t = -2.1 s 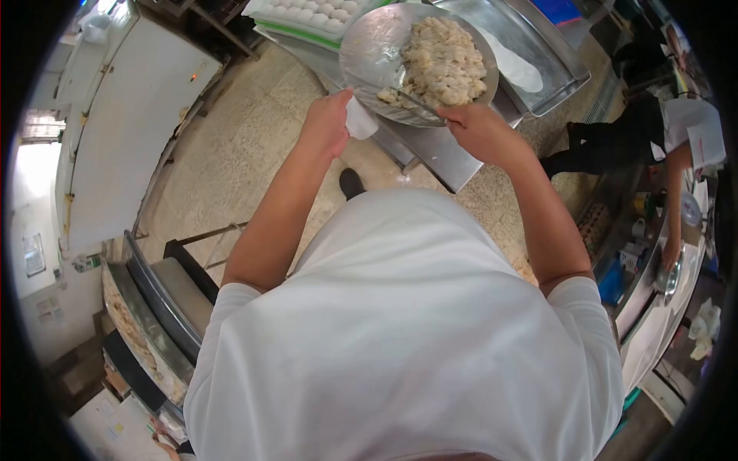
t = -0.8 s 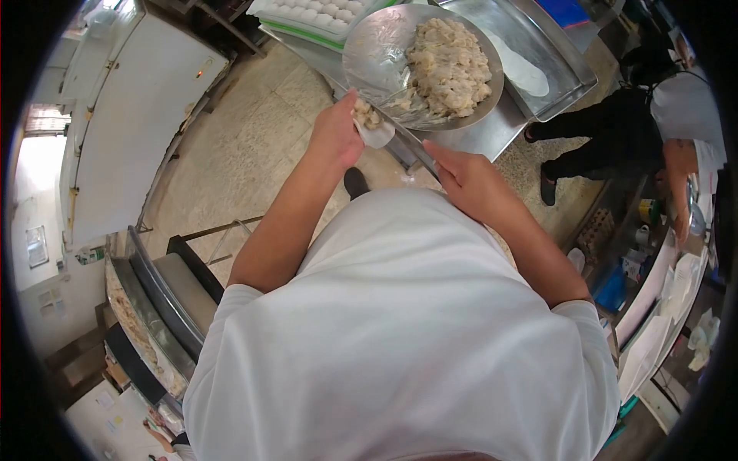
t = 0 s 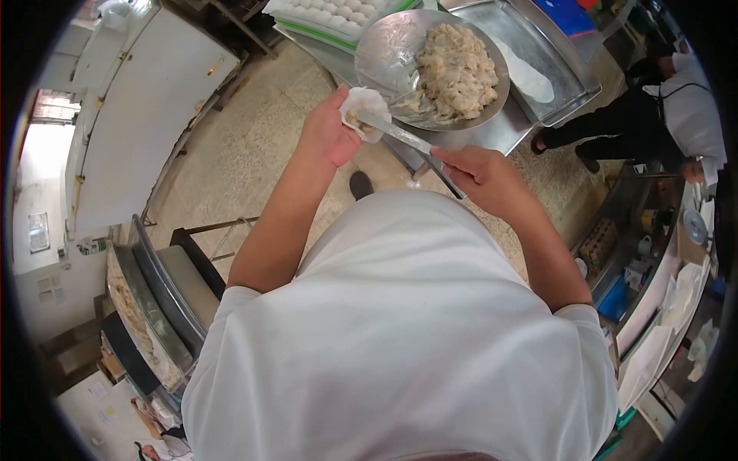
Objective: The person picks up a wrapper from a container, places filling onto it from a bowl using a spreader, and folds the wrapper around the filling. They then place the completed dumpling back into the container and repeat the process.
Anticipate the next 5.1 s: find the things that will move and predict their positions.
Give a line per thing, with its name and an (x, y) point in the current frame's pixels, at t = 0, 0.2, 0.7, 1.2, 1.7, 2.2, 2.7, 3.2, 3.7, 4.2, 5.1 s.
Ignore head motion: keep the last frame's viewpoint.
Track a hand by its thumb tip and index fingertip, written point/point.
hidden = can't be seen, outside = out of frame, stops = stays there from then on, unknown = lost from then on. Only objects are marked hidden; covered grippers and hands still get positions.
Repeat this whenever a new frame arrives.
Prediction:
metal spreader: (406, 137) (422, 126) (468, 114) stops
white dumpling wrapper: (366, 114) (356, 113) (398, 124) (407, 127) (410, 139) (411, 140) (416, 145) (415, 140) (410, 148) (410, 148) (409, 155)
left hand: (342, 86)/(368, 86) (333, 85)/(360, 85) (373, 84)/(403, 89) (388, 97)/(415, 101) (409, 120)/(420, 119) (413, 125)/(423, 127) (415, 131)/(424, 133) (419, 137)/(424, 131) (416, 141)/(416, 136) (413, 140)/(415, 138) (410, 151)/(411, 148)
right hand: (454, 165)/(442, 147) (461, 157)/(450, 138) (426, 148)/(429, 123) (429, 145)/(430, 134) (435, 144)/(432, 138) (436, 147)/(434, 143) (436, 148)/(435, 143) (434, 146)/(434, 146) (431, 150)/(432, 147) (429, 151)/(428, 144) (427, 154)/(423, 147)

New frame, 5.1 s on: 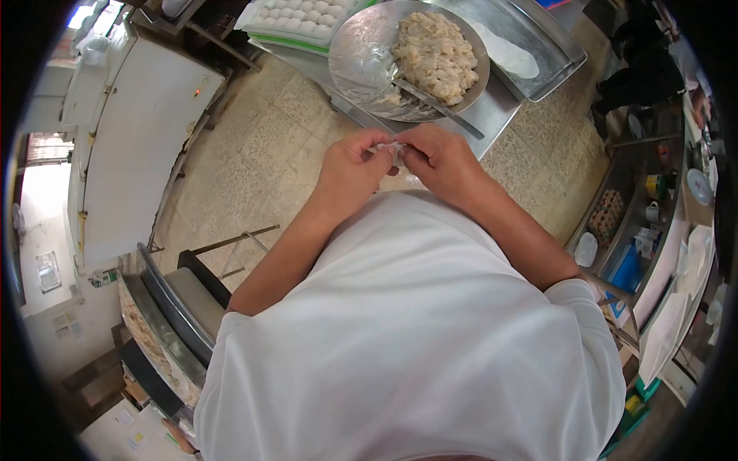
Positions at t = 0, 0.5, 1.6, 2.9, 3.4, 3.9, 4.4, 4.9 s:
white dumpling wrapper: (390, 150) (395, 146) (399, 145) (391, 141) (389, 138) (371, 113) (355, 77) outside
left hand: (391, 146)/(392, 143) (389, 145)/(393, 137) (383, 122)/(407, 124) (378, 123)/(402, 124) (373, 120)/(396, 127) (356, 100)/(377, 102) (323, 80)/(340, 84) (262, 95)/(274, 97)
right hand: (408, 147)/(403, 140) (412, 144)/(407, 133) (420, 140)/(405, 127) (406, 134)/(402, 135) (407, 126)/(398, 128) (382, 126)/(380, 102) (358, 67)/(356, 62) outside

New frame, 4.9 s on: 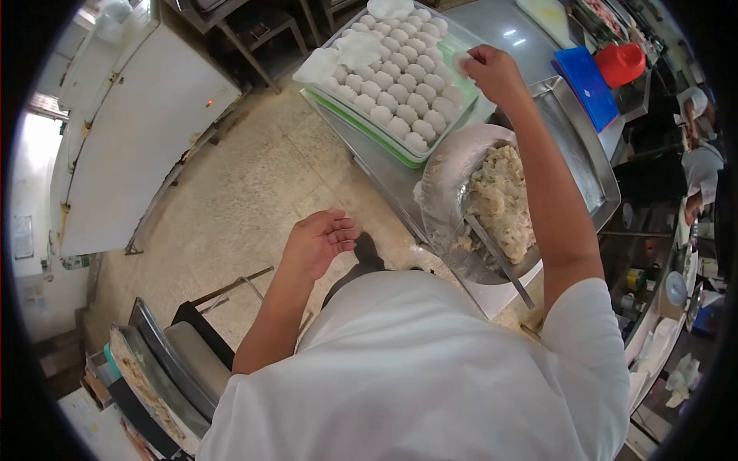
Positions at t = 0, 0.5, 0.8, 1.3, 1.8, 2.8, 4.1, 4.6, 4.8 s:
metal spreader: (497, 255) (497, 255) (497, 255) (497, 255) (497, 255) (497, 255) (513, 273) (498, 270) (499, 266)
white dumpling wrapper: (462, 63) (445, 49) (443, 48) (443, 48) (443, 48) (443, 48) hidden hidden hidden
white dumpling wrapper: (359, 50) (359, 50) (359, 50) (348, 60) (371, 33) (420, 262) (429, 288) (423, 280) (427, 276)
right hand: (465, 59)/(468, 57) (444, 45)/(445, 43) (443, 39)/(449, 32) (335, 65)/(338, 55) (372, 18)/(370, 22) (526, 290)/(538, 275) (534, 316)/(529, 301) (531, 305)/(521, 289) (530, 298)/(522, 281)

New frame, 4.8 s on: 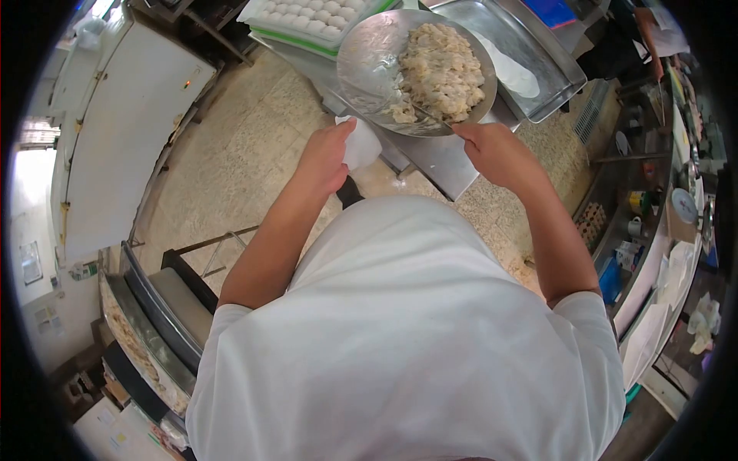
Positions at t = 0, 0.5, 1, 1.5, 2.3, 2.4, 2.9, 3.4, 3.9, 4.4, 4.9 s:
metal spreader: (434, 119) (415, 147) (433, 134) (432, 131) (453, 126) stops
white dumpling wrapper: (360, 143) (376, 139) (361, 135) (350, 128) (371, 132) (371, 131) (372, 138) (376, 140) (381, 147) (382, 149) (389, 150)
left hand: (352, 117)/(363, 123) (359, 105)/(376, 104) (338, 108)/(356, 108) (327, 101)/(350, 101) (340, 101)/(375, 101) (344, 104)/(376, 103) (358, 121)/(385, 126) (395, 149)/(397, 139) stops
right hand: (473, 137)/(460, 123) (466, 177)/(446, 159) (476, 158)/(458, 139) (470, 163)/(458, 143) (397, 154)/(400, 137) (397, 153)/(399, 140) (399, 148)/(399, 146) (405, 146)/(403, 145) (410, 154)/(408, 150) (410, 152)/(409, 148) (414, 153)/(412, 146)

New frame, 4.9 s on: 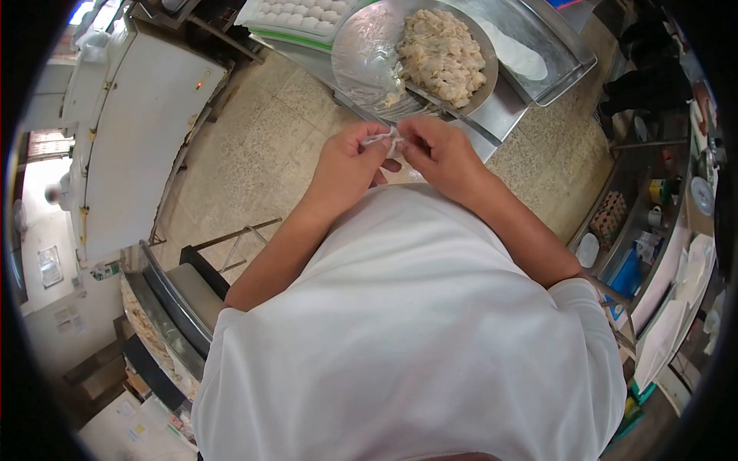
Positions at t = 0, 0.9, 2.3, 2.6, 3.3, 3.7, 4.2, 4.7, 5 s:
white dumpling wrapper: (387, 141) (396, 137) (385, 152) (386, 156) (387, 142) (387, 146) (379, 131) (355, 99) outside
left hand: (388, 137)/(391, 133) (395, 132)/(399, 124) (365, 136)/(391, 142) (369, 141)/(393, 146) (368, 143)/(371, 120) (369, 135)/(386, 135) (362, 118)/(381, 121) (326, 93)/(348, 94) (290, 94)/(305, 96)
right hand: (406, 143)/(404, 136) (419, 138)/(418, 131) (400, 149)/(394, 144) (394, 154)/(391, 152) (400, 136)/(399, 142) (408, 130)/(399, 138) (408, 122)/(406, 115) (358, 99)/(357, 84) outside

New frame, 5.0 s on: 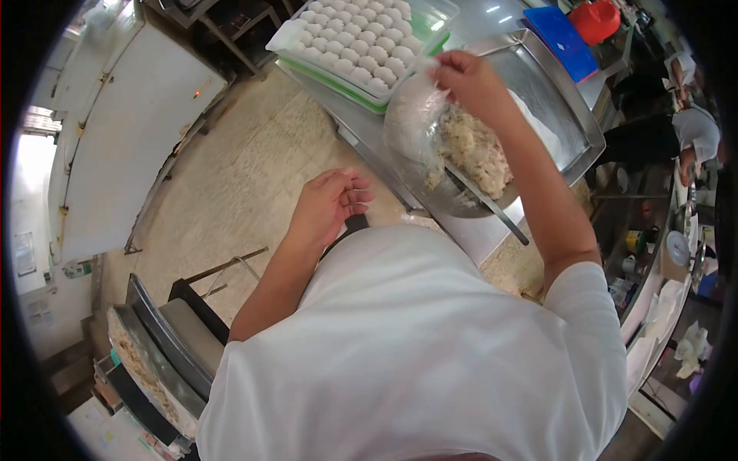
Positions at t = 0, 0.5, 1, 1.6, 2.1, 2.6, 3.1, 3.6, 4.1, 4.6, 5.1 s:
metal spreader: (484, 201) (484, 201) (484, 201) (484, 201) hidden hidden hidden (479, 191) (468, 178) (463, 168) (469, 179)
white dumpling wrapper: (429, 71) outside (412, 2) outside (407, 0) (407, 0) (407, 0) hidden hidden hidden hidden
white dumpling wrapper: (286, 36) (286, 36) (286, 36) (286, 36) (284, 39) (288, 38) (278, 162) (387, 221) (410, 232) (392, 236) (388, 230)
left hand: (345, 168)/(358, 171) (285, 158)/(295, 161) (270, 153)/(282, 156) (268, 156)/(278, 158) (262, 168)/(273, 171) (262, 182)/(274, 183) (274, 151)/(301, 149) (373, 202)/(402, 194) (420, 238)/(416, 227) (391, 225)/(398, 223) (388, 215)/(395, 211)
right hand: (432, 69)/(433, 67) outside outside outside (289, 20)/(297, 18) (289, 22)/(296, 23) (289, 164)/(293, 157) (506, 226)/(516, 206) (499, 227)/(495, 223) (494, 216)/(487, 209) (501, 230)/(493, 220)

